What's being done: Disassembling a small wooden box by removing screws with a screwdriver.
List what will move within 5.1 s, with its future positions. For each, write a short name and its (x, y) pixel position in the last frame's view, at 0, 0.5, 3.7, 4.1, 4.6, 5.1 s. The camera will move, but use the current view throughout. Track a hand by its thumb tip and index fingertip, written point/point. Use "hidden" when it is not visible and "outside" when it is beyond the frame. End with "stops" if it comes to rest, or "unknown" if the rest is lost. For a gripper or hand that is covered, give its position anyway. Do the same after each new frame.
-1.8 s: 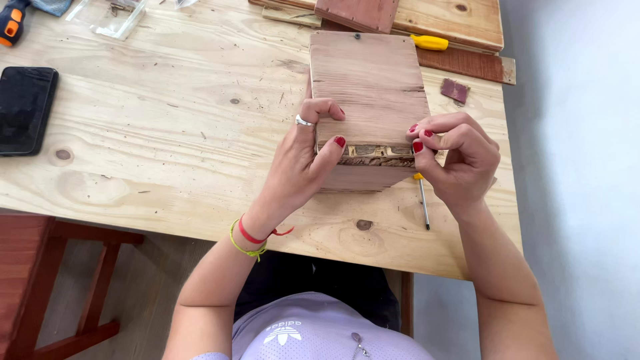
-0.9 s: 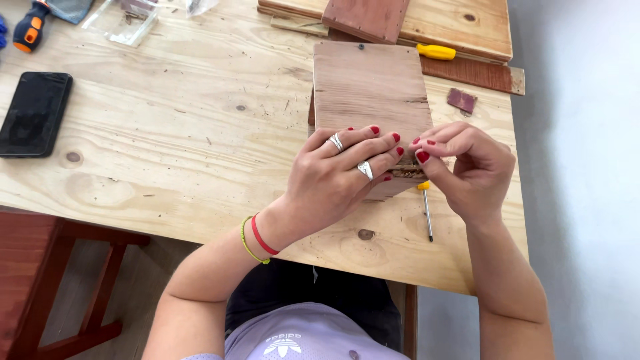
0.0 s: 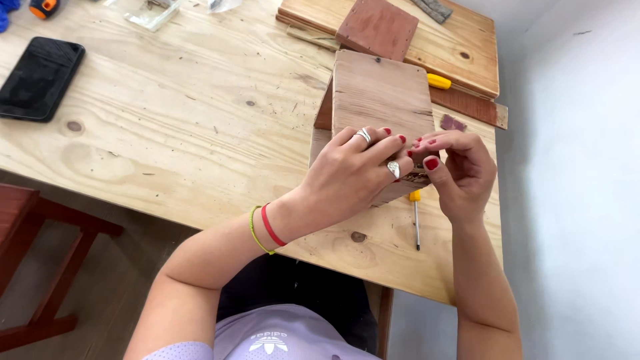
yellow-handled screwdriver: (415, 204) (415, 204) hidden hidden outside (450, 191)
left hand: (399, 161)/(401, 155) (412, 160)/(397, 160) (436, 147)/(412, 152) (431, 164)/(419, 168) (425, 147)/(409, 157) (428, 157)/(410, 148)
right hand: (425, 158)/(431, 148) (443, 168)/(433, 155) unknown

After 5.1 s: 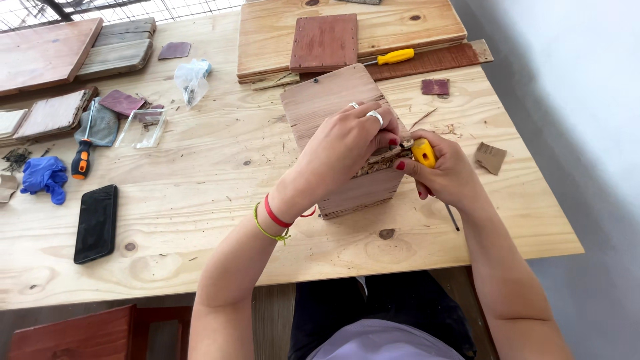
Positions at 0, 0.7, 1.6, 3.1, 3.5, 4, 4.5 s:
small wooden box: (346, 142) (347, 140) (330, 154) (340, 153) (341, 156) (353, 151) (365, 152)
yellow-handled screwdriver: (430, 165) (421, 161) (425, 135) (430, 126) (415, 135) (438, 132) (420, 128)
left hand: (403, 140)/(386, 140) (403, 149)/(382, 144) (372, 119)/(364, 126) (378, 123)/(367, 123) (376, 128)/(367, 130) (371, 130)/(367, 130) (319, 104)/(323, 100)
right hand: (395, 163)/(402, 145) (393, 159)/(396, 130) (388, 134)/(401, 129) (397, 142)/(404, 133) (387, 144)/(395, 135) (411, 149)/(408, 137) (413, 141)/(423, 135)

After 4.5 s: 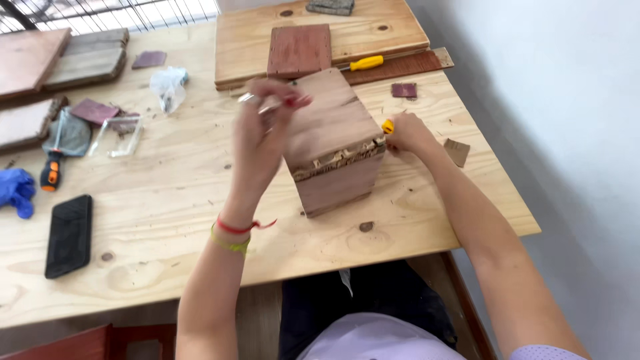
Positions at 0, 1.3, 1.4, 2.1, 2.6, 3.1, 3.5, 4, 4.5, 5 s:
small wooden box: (335, 143) (313, 135) (311, 135) (309, 130) (309, 127) (312, 128) (312, 128) (314, 128) (312, 127) (309, 128)
yellow-handled screwdriver: (389, 127) (441, 151) (466, 170) (411, 212) (411, 216) (408, 215) (412, 206) (413, 203) (411, 200) (413, 197)
left hand: (289, 99)/(293, 95) (323, 184)/(312, 171) (323, 181)/(312, 172) (341, 176)/(337, 166) (341, 177)/(337, 172) (344, 178)/(338, 174) (344, 178)/(334, 185) (346, 178)/(335, 186) (344, 178)/(333, 188) (330, 150)/(335, 148)
right hand: (383, 139)/(392, 134) (425, 139)/(422, 124) (488, 192)/(476, 155) (417, 233)/(416, 212) (421, 236)/(417, 216) (422, 233)/(409, 218) (419, 230)/(417, 197) (419, 219)/(415, 216) (416, 210)/(417, 217) (427, 208)/(421, 194)

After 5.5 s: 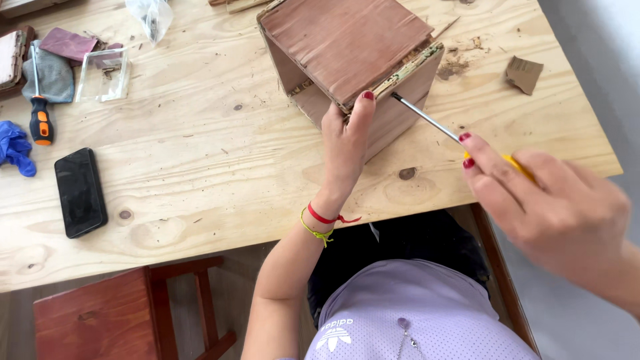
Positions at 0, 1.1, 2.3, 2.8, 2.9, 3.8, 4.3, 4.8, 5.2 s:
small wooden box: (350, 62) (350, 62) (350, 63) (355, 59) (354, 59) (338, 89) (352, 82) (349, 78) (350, 74)
yellow-handled screwdriver: (472, 152) (512, 136) (512, 131) (509, 153) (507, 155) (486, 196) (493, 201) (501, 204) (481, 205)
left hand: (365, 95)/(368, 106) (408, 116)/(391, 103) (404, 125)/(390, 125) (408, 129)/(394, 143) (405, 132)/(388, 151) (375, 191)/(374, 188) (382, 190)/(380, 188) (377, 187)/(371, 186) (396, 163)/(378, 182)
right hand: (474, 158)/(486, 173) (519, 138)/(501, 130) (531, 160)/(505, 124) (524, 164)/(502, 139) (521, 166)/(498, 145) (500, 203)/(478, 184) (511, 206)/(481, 199) (505, 208)/(510, 210) (497, 203)/(474, 207)

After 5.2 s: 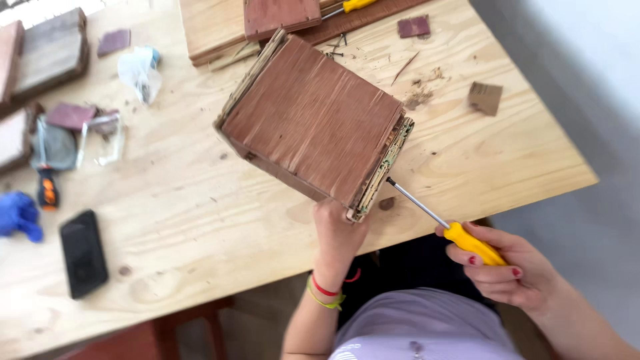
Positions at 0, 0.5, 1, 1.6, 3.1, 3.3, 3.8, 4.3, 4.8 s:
small wooden box: (313, 123) (309, 126) (312, 124) (299, 117) (281, 143) (283, 140) (276, 137) (274, 138) (285, 131)
yellow-handled screwdriver: (453, 232) (450, 233) (457, 229) (443, 205) (499, 149) (476, 146) (471, 162) (461, 175) (462, 169)
left hand: (367, 199)/(352, 219) (363, 204)/(341, 226) (354, 206)/(339, 220) (355, 181)/(335, 207) (388, 82)/(359, 77) (393, 88)/(365, 77) (391, 90)/(367, 79) (390, 92)/(369, 78) (398, 89)/(377, 77)
right hand: (468, 228)/(447, 235) (447, 247)/(463, 239) (466, 226)/(475, 242) (443, 214)/(461, 213) (543, 154)/(521, 158) (519, 141)/(518, 156) (514, 156)/(519, 168) (510, 184)/(522, 190) (487, 185)/(486, 160)

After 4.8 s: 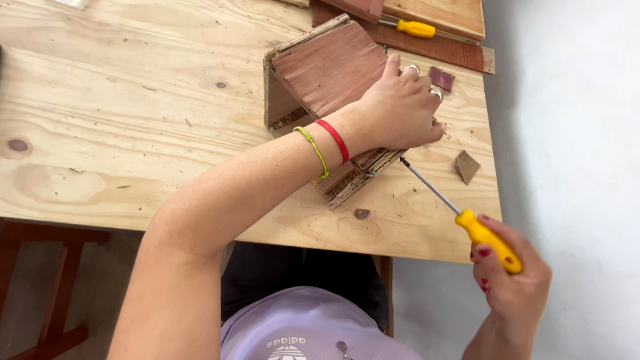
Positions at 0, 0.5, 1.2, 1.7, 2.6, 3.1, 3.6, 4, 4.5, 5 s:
small wooden box: (342, 105) (367, 142) (367, 142) (367, 142) (352, 113) (356, 100) (365, 104) (362, 101) (350, 109) (359, 92)
yellow-handled screwdriver: (466, 219) (578, 274) (479, 261) (458, 217) (443, 228) (462, 221) (452, 220) (457, 230) (451, 224) (466, 235)
left hand: (445, 127)/(425, 107) (464, 103)/(498, 55) (425, 265)/(413, 253) (376, 227)/(357, 226) (377, 171)/(359, 181) (382, 171)/(355, 186) (382, 172)/(353, 188) (381, 176)/(343, 191) (379, 175)/(350, 189) (384, 181)/(348, 198)
right hand: (484, 241)/(486, 220) (525, 275)/(521, 254) (444, 264)/(428, 253) (434, 234)/(438, 227) (461, 246)/(465, 248) (460, 234)/(477, 237) (465, 241)/(458, 219) (457, 241)/(471, 234) (469, 248)/(474, 242) (510, 256)/(486, 262)

